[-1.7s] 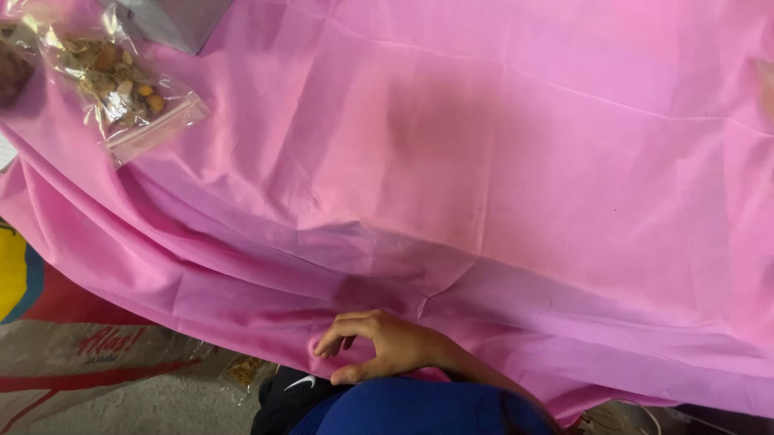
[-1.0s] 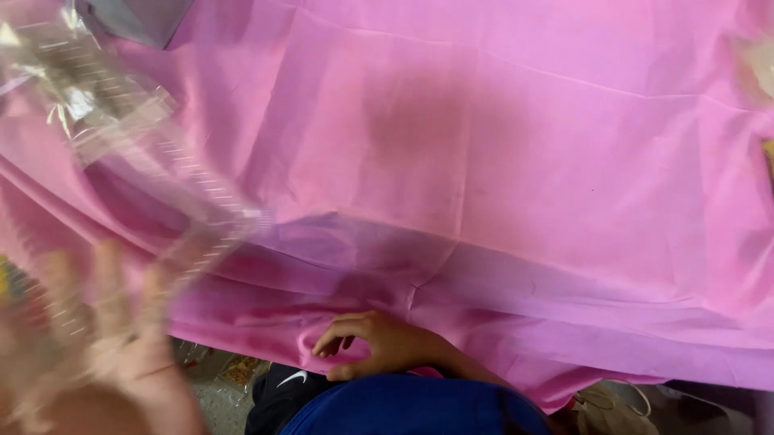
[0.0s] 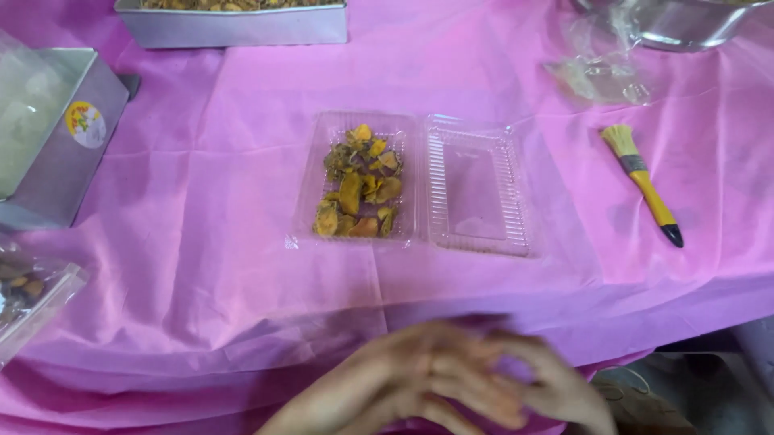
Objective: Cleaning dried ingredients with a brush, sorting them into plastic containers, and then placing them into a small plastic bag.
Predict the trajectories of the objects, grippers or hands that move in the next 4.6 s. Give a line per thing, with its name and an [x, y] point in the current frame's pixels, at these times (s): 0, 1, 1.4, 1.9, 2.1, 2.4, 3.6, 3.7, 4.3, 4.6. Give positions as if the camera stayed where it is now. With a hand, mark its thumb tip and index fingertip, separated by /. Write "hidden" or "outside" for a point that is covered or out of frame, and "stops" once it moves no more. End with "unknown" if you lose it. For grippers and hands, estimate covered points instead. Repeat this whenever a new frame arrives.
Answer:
yellow-handled brush: [641, 182] [641, 182] [637, 177] [631, 174] [643, 180] [627, 165] [581, 78] [567, 64] [513, 110] [510, 117]
long oval dried slice: [351, 191] [351, 191] [351, 191] [351, 191] [351, 191] [351, 191] [335, 125] [354, 112] [413, 125] [412, 123]
left hand: [430, 331]/[487, 335] [358, 218]/[362, 176] [357, 218]/[365, 182] [350, 212]/[358, 181] [344, 214]/[360, 181] [348, 215]/[347, 183] [340, 130]/[333, 126] [365, 114]/[352, 116] [408, 140]/[403, 126] [418, 153]/[411, 137]
right hand: [504, 353]/[471, 345] [609, 201]/[631, 175] [622, 199]/[629, 182] [621, 201]/[628, 181] [663, 219]/[698, 214] [659, 202]/[660, 177] [563, 61]/[550, 93] [531, 63]/[522, 93] [501, 95]/[481, 98] [512, 103]/[482, 113]

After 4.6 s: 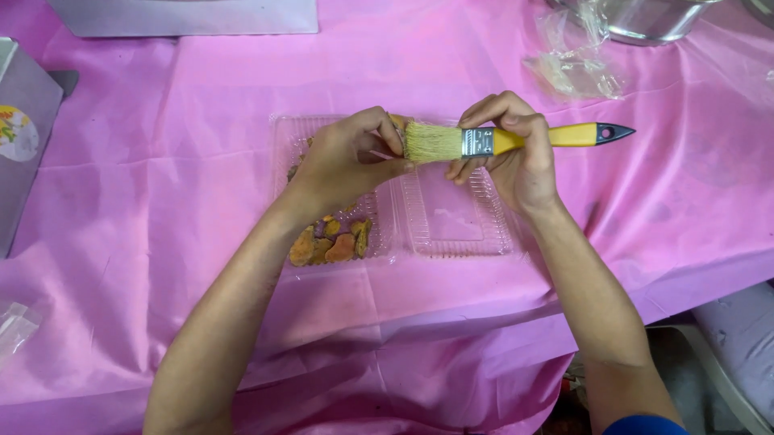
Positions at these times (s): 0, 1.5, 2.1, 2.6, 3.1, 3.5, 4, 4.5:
yellow-handled brush: [513, 139] [532, 164] [527, 156] [533, 163] [525, 159] [527, 169] [529, 169] [533, 183]
long oval dried slice: [402, 135] [404, 168] [408, 179] [398, 164] [409, 161] [406, 169] [405, 164] [412, 169]
left hand: [409, 167]/[400, 150] [408, 201]/[417, 151] [409, 208]/[419, 125] [398, 199]/[417, 134] [397, 189]/[409, 143] [393, 182]/[410, 153] [398, 181]/[410, 145] [410, 191]/[417, 154]
right hand: [506, 114]/[473, 122] [509, 147]/[483, 162] [511, 135]/[485, 154] [514, 148]/[486, 162] [513, 131]/[483, 147] [512, 144]/[481, 163] [522, 144]/[483, 166] [515, 167]/[482, 184]

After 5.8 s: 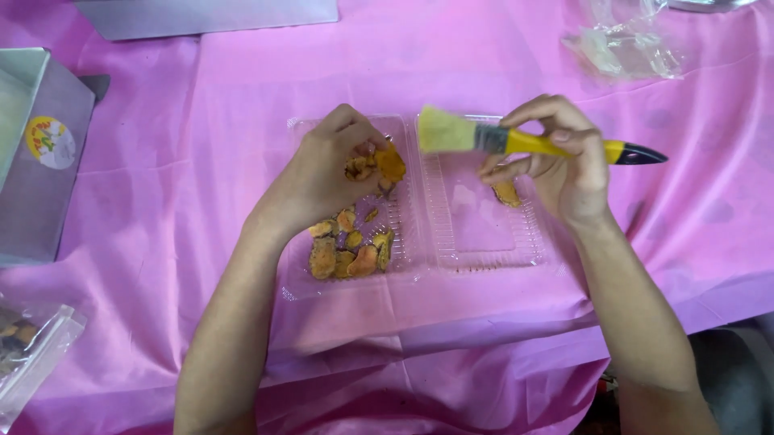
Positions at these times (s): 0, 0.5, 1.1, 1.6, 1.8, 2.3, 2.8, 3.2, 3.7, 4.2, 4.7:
yellow-handled brush: [535, 144] [517, 164] [525, 164] [521, 169] [523, 171] [543, 180] [512, 171] [518, 179] [529, 206] [581, 147] [556, 160]
bright yellow dried slice: [388, 163] [392, 158] [403, 167] [394, 153] [388, 154] [387, 153] [385, 159] [391, 156] [397, 155] [366, 202] [376, 217]
left hand: [375, 180]/[388, 159] [390, 178]/[390, 123] [397, 181]/[404, 145] [394, 171]/[395, 131] [390, 178]/[390, 136] [381, 171]/[387, 123] [373, 151]/[389, 124] [383, 157]/[397, 122] [397, 163]/[406, 126] [385, 221]/[389, 193] [371, 220]/[385, 194]
right hand: [549, 132]/[509, 128] [534, 142]/[496, 150] [538, 145]/[505, 158] [547, 145]/[509, 149] [541, 151]/[497, 163] [563, 153]/[521, 166] [534, 144]/[499, 154] [534, 154]/[498, 167] [554, 163]/[511, 178] [619, 121]/[570, 132] [587, 126]/[539, 143]

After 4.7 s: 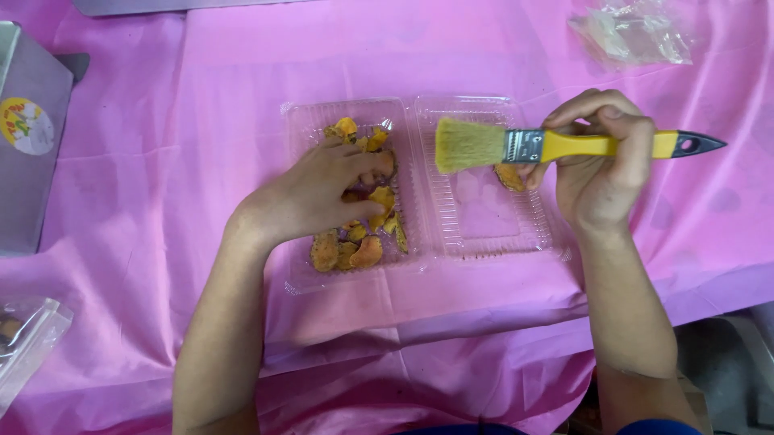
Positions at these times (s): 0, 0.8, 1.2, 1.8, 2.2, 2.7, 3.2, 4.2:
yellow-handled brush: [573, 145] [524, 151] [520, 172] [552, 143] [509, 180] [539, 142] [529, 150] [483, 177]
bright yellow dried slice: [381, 204] [397, 140] [403, 141] [403, 149] [401, 141] [392, 139] [358, 140] [357, 159]
left hand: [377, 207]/[390, 180] [381, 136]/[408, 108] [399, 158]/[410, 113] [394, 159]/[402, 115] [393, 155]/[398, 108] [383, 148]/[388, 103] [359, 135]/[377, 95] [364, 143]/[362, 148]
right hand: [608, 110]/[556, 128] [543, 125]/[507, 139] [542, 139]/[507, 158] [572, 125]/[537, 141] [551, 157]/[506, 160] [570, 130]/[518, 138] [550, 126]/[513, 134] [497, 163]/[461, 166]

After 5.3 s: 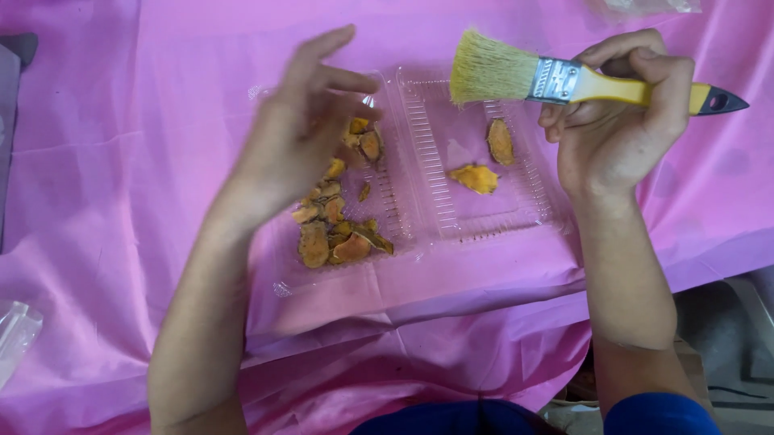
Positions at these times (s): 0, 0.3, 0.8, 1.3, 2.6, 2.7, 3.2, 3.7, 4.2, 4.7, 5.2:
yellow-handled brush: [600, 86] [588, 95] [506, 121] [492, 143] [506, 146] [546, 154] [577, 105] [556, 113] [498, 133] [506, 130] [530, 136]
small irregular pale dried slice: hidden hidden [355, 99] [363, 119] [367, 142] [376, 136] [452, 195] stops
small triangular dried slice: hidden hidden hidden hidden hidden hidden hidden [358, 141] [359, 114] [356, 105] [358, 129]
left hand: [350, 116]/[358, 43] [344, 148]/[351, 128] [340, 97]/[351, 97] [358, 116]/[364, 112] [362, 114]/[370, 121] [359, 108]/[368, 116] [360, 124]/[377, 99] [362, 153]/[365, 135] [355, 119]/[364, 101] [366, 126]/[363, 96] [372, 131]/[365, 119]
right hand: [642, 57]/[593, 73] [623, 61]/[577, 80] [515, 95]/[495, 102] [496, 124]/[466, 130] [523, 110]/[498, 122] [546, 115]/[518, 133] [596, 74]/[568, 86] [570, 79]/[537, 93] [512, 116]/[482, 125] [530, 106]/[497, 110] [538, 102]/[511, 120]

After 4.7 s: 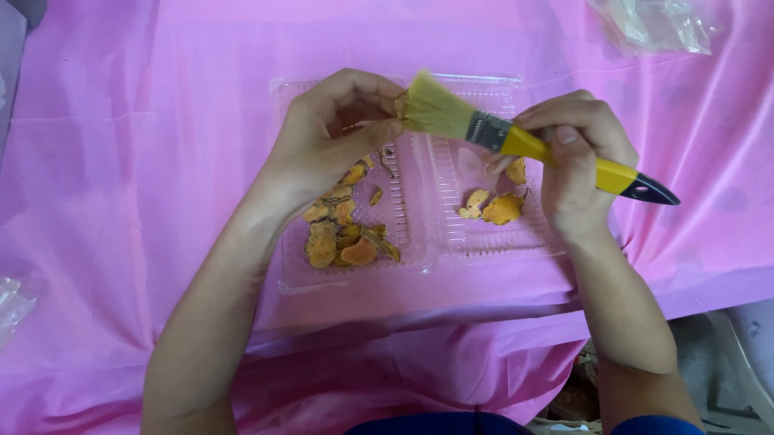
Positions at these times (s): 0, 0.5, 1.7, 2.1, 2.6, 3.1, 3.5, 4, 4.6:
yellow-handled brush: [535, 146] [560, 154] [570, 156] [566, 150] [630, 130] [599, 147] [550, 151] [524, 175] [539, 174]
small triangular dried slice: [403, 108] [408, 132] [423, 145] [430, 146] [548, 225] stops
thin curled dried slice: hidden hidden hidden hidden hidden [368, 147] [396, 126] [410, 124] [405, 132]
left hand: [395, 129]/[397, 99] [404, 135]/[398, 121] [405, 142]/[417, 127] [409, 143]/[419, 128] [413, 170]/[435, 150] [350, 150]/[358, 147] [379, 132]/[388, 131] [392, 142]/[403, 133] [393, 136]/[401, 136]
right hand: [561, 126]/[526, 126] [571, 122]/[543, 137] [581, 125]/[551, 135] [597, 121]/[563, 128] [669, 115]/[625, 132] [633, 126]/[590, 134] [578, 126]/[547, 130] [569, 151]/[515, 153] [552, 140]/[526, 152]

